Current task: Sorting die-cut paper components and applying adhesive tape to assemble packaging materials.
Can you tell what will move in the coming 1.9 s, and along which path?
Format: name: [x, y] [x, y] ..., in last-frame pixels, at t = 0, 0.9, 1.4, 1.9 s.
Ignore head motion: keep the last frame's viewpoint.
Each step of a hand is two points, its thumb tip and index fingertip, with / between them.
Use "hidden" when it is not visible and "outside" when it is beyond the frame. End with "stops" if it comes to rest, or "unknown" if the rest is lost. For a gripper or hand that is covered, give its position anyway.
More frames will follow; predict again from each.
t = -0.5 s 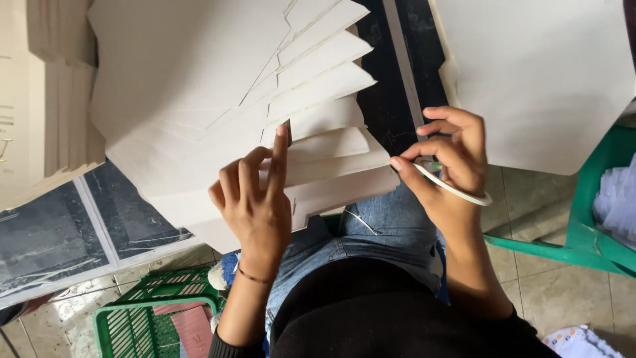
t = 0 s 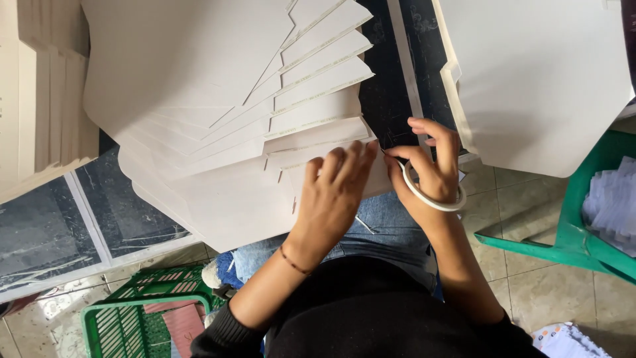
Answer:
thin white tape roll: [433, 187] [364, 219] [449, 182] [444, 176]
small dark cutting blade: [282, 136] [269, 143] [305, 143] [324, 139]
left hand: [349, 174]/[371, 146] [296, 193]/[262, 138] [314, 185]/[300, 137] [333, 181]/[321, 135]
right hand: [390, 153]/[393, 154] [312, 190]/[317, 187] [394, 155]/[410, 160] [393, 153]/[407, 157]

